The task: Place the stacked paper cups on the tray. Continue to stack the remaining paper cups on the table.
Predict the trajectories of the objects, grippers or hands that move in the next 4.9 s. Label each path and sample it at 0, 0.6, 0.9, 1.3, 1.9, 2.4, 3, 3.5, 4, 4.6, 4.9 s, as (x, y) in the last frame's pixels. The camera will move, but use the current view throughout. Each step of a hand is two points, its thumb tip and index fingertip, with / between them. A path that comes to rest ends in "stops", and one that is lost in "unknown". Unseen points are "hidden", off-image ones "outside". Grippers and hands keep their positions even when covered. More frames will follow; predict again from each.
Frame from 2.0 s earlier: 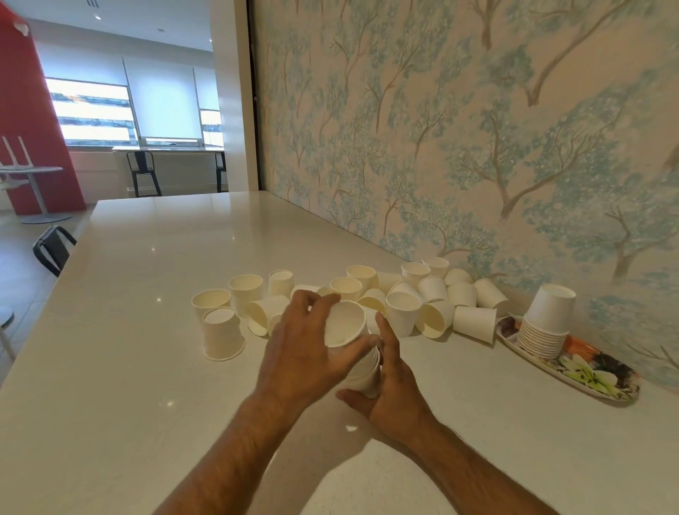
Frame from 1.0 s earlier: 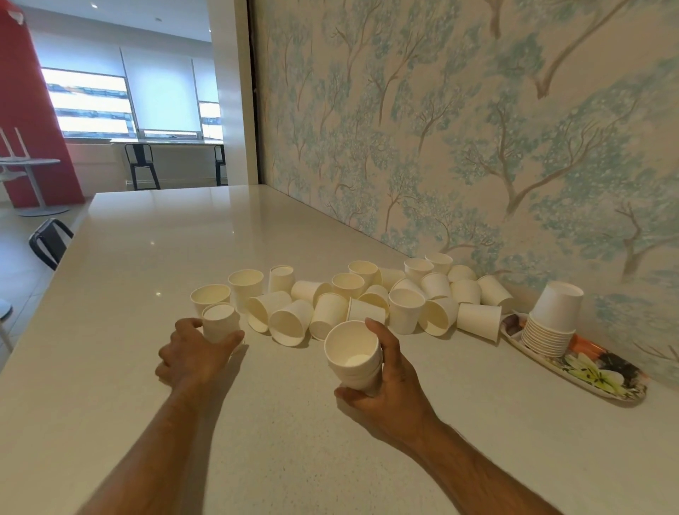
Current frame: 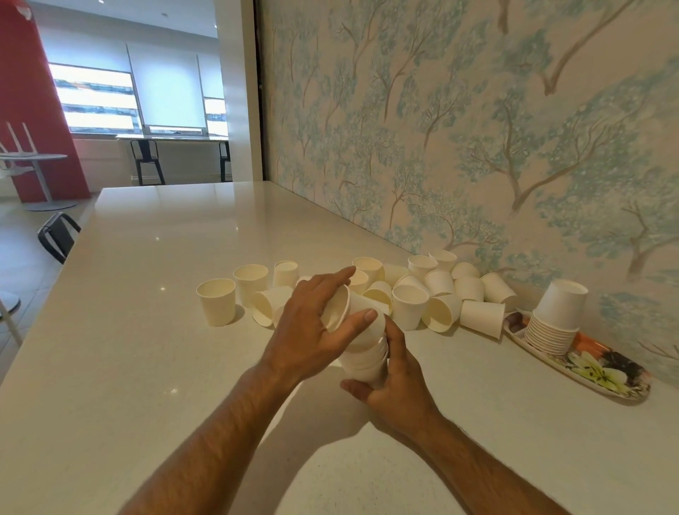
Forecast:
stack of white paper cups: (364, 359) (366, 362) (369, 356) (370, 344) (363, 346) (370, 355) (356, 340) (375, 343) (449, 307) (619, 342) (613, 344)
white paper cup: (350, 315) (357, 337) hidden hidden hidden hidden hidden hidden hidden hidden hidden
white paper cup: (292, 316) (292, 316) (292, 316) (297, 310) (314, 311) (353, 313) hidden hidden hidden hidden hidden
left hand: (371, 311)/(352, 265) (389, 345)/(368, 293) (395, 332)/(378, 288) (317, 322)/(312, 308) (309, 310)/(305, 286) (364, 324)/(366, 306) (355, 338)/(329, 305) (344, 330)/(362, 339) (335, 364)/(304, 345) (339, 369)/(304, 341) (339, 370)/(303, 341)
right hand: (338, 382)/(375, 314) (338, 385)/(367, 315) (354, 377)/(360, 333) (342, 377)/(388, 306) (339, 380)/(378, 307) (341, 383)/(387, 306) (352, 373)/(389, 317) (360, 365)/(387, 318) (441, 317)/(472, 286) (592, 336)/(640, 329) (589, 336)/(631, 339)

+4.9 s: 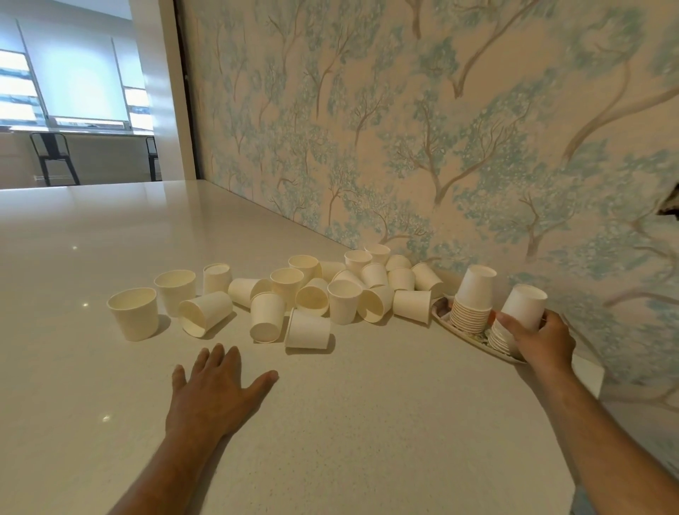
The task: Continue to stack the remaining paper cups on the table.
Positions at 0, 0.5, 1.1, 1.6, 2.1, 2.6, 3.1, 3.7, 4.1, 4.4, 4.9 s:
stack of white paper cups: (517, 319) (484, 326) stops
white paper cup: (309, 330) (309, 330) (255, 350) (161, 345) (163, 341) (164, 336) (144, 338) (114, 343) (142, 335) (150, 332) (186, 315)
white paper cup: (267, 317) (267, 317) (267, 317) (267, 317) (247, 305) (219, 290) (183, 329) hidden hidden hidden hidden
white paper cup: (206, 313) (206, 313) (206, 313) (206, 313) (206, 313) (206, 313) (206, 313) (192, 311) (213, 299) (203, 322) hidden
left hand: (272, 372)/(236, 346) (272, 372)/(236, 349) (270, 365)/(237, 325) (251, 343)/(172, 298) (259, 353)/(187, 300) (252, 344)/(173, 302) (220, 336)/(166, 312) (184, 335)/(124, 319) (209, 335)/(159, 306) (232, 335)/(176, 296) (182, 329)/(159, 292)
right hand: (498, 313)/(530, 313) (391, 336)/(416, 294) (272, 373)/(290, 326) (272, 335)/(274, 314) (243, 308)/(254, 281) (242, 287)/(241, 274) (212, 303)/(205, 308) (174, 314)/(197, 306) (228, 286)/(230, 270) (192, 310)/(197, 299) (199, 335)/(226, 287)

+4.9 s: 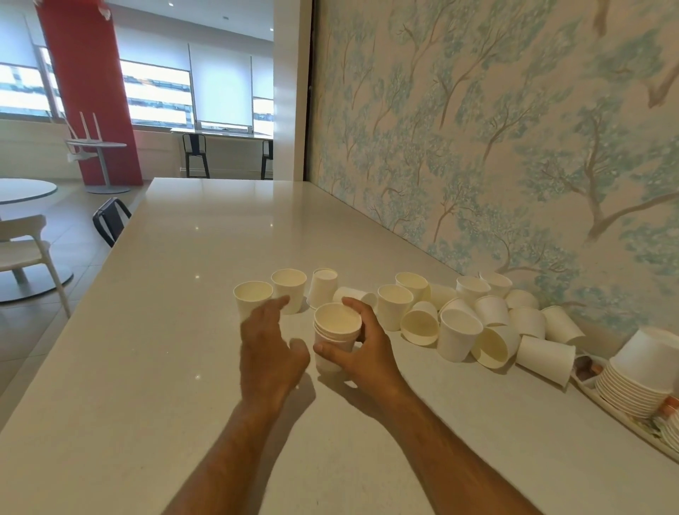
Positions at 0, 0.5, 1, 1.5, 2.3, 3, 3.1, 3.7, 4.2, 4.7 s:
white paper cup: (335, 340) (346, 334) (356, 334) (346, 331) (348, 331) (354, 337) (351, 330) (313, 325) (319, 327) (323, 327)
white paper cup: (253, 297) (263, 287) (345, 298) hidden hidden hidden hidden hidden hidden hidden
white paper cup: (289, 289) (289, 289) (289, 289) (301, 284) (304, 275) (345, 314) hidden hidden hidden hidden
white paper cup: (324, 287) (324, 287) (324, 287) (324, 287) (324, 287) (324, 287) (324, 287) (324, 287) (318, 282) (320, 259)
left hand: (296, 334)/(282, 293) (268, 311)/(268, 305) (349, 333)/(349, 309) (320, 296)/(323, 292) (315, 291)/(315, 266) (361, 333)/(363, 319) (362, 340)/(364, 312) (346, 341)/(307, 298) (342, 349)/(314, 298) (349, 347)/(311, 294)
right hand: (312, 345)/(342, 299) (323, 347)/(353, 300) (326, 342)/(374, 291) (325, 345)/(351, 303) (323, 344)/(359, 295) (333, 329)/(360, 290) (348, 315)/(348, 297) (344, 305)/(353, 279) (306, 289)/(321, 260) (314, 280)/(336, 256)

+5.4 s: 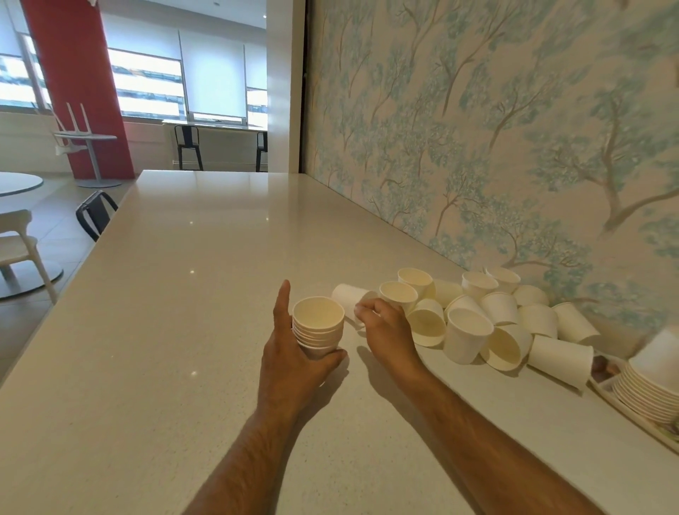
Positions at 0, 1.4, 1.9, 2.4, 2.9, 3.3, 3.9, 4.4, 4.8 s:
white paper cup: (318, 327) (329, 334) (334, 335) (351, 350) (367, 341) (391, 346) (404, 357) (400, 352) (401, 351)
white paper cup: (398, 296) (392, 295) (392, 289) (359, 317) hidden hidden hidden hidden hidden
left hand: (351, 355)/(290, 286) (359, 366)/(323, 305) (362, 368)/(323, 299) (381, 383)/(336, 294) (400, 379)/(358, 307) (421, 382)/(382, 313) (431, 393)/(379, 304) (432, 392)/(388, 318) (431, 392)/(389, 319)
right hand: (355, 308)/(351, 307) (383, 304)/(380, 309) (402, 315)/(386, 304) (381, 342)/(363, 323) (431, 334)/(434, 330) (440, 320)/(431, 304) (426, 301)/(410, 286) (457, 327)/(449, 316) (464, 349)/(450, 341)

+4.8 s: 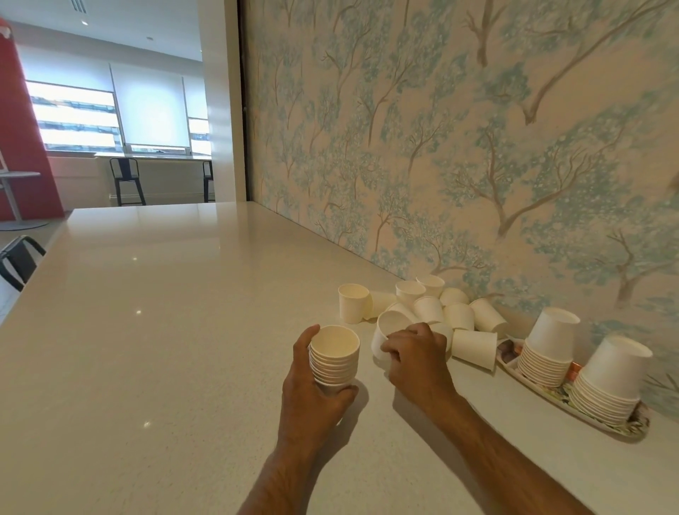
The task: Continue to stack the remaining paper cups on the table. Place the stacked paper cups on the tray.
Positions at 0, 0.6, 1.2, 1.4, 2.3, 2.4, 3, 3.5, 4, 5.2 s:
white paper cup: (334, 358) (336, 364) (347, 376) (367, 404) (596, 299) (625, 294) (626, 342) stops
white paper cup: (392, 334) (340, 329) hidden hidden hidden hidden hidden hidden hidden hidden
white paper cup: (474, 348) (474, 348) (474, 348) (474, 348) (474, 348) (474, 348) (474, 348) (474, 348) (474, 348) (368, 363)
left hand: (363, 390)/(321, 331) (368, 390)/(320, 325) (383, 398)/(341, 333) (398, 404)/(374, 362) (428, 418)/(397, 363) (427, 420)/(394, 367) (424, 419)/(391, 373) (424, 420)/(391, 373) (422, 418)/(390, 372) (404, 388)/(371, 343)
right hand: (392, 349)/(380, 343) (357, 347)/(338, 330) (369, 404)/(342, 349) (370, 416)/(357, 364) (564, 311)/(604, 285) (594, 307)/(638, 289) (599, 348)/(644, 338) (595, 355)/(636, 348) (530, 346)/(538, 349) (414, 363)/(407, 351)

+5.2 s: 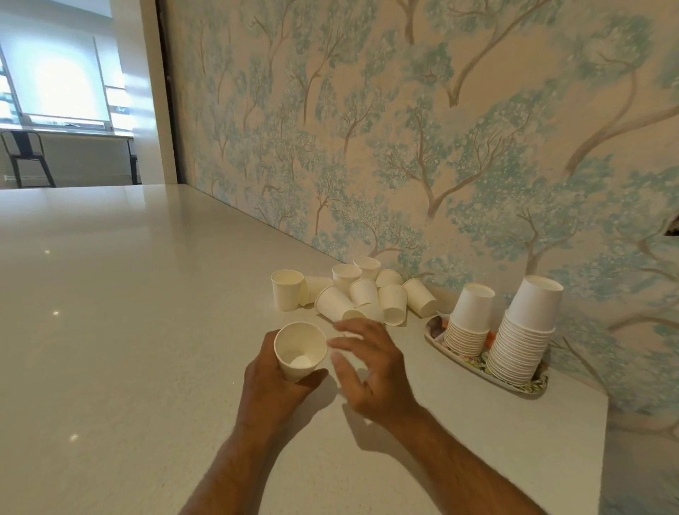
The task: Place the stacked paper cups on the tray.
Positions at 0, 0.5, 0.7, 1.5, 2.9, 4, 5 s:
white paper cup: (335, 305) (335, 305) (335, 305) (310, 312) (291, 335) hidden hidden
white paper cup: (364, 292) (364, 292) (364, 292) (364, 292) (364, 292) (358, 292) (300, 305)
left hand: (330, 374)/(297, 331) (325, 373)/(291, 330) (321, 375)/(297, 331) (321, 368)/(285, 328) (309, 370)/(286, 333) (314, 373)/(286, 332) (314, 366)/(282, 330)
right hand: (338, 348)/(333, 336) (369, 331)/(376, 309) (385, 299)/(384, 289) (315, 304)/(303, 296) (299, 341)/(294, 334) (344, 301)/(363, 274) (303, 314)/(309, 313)

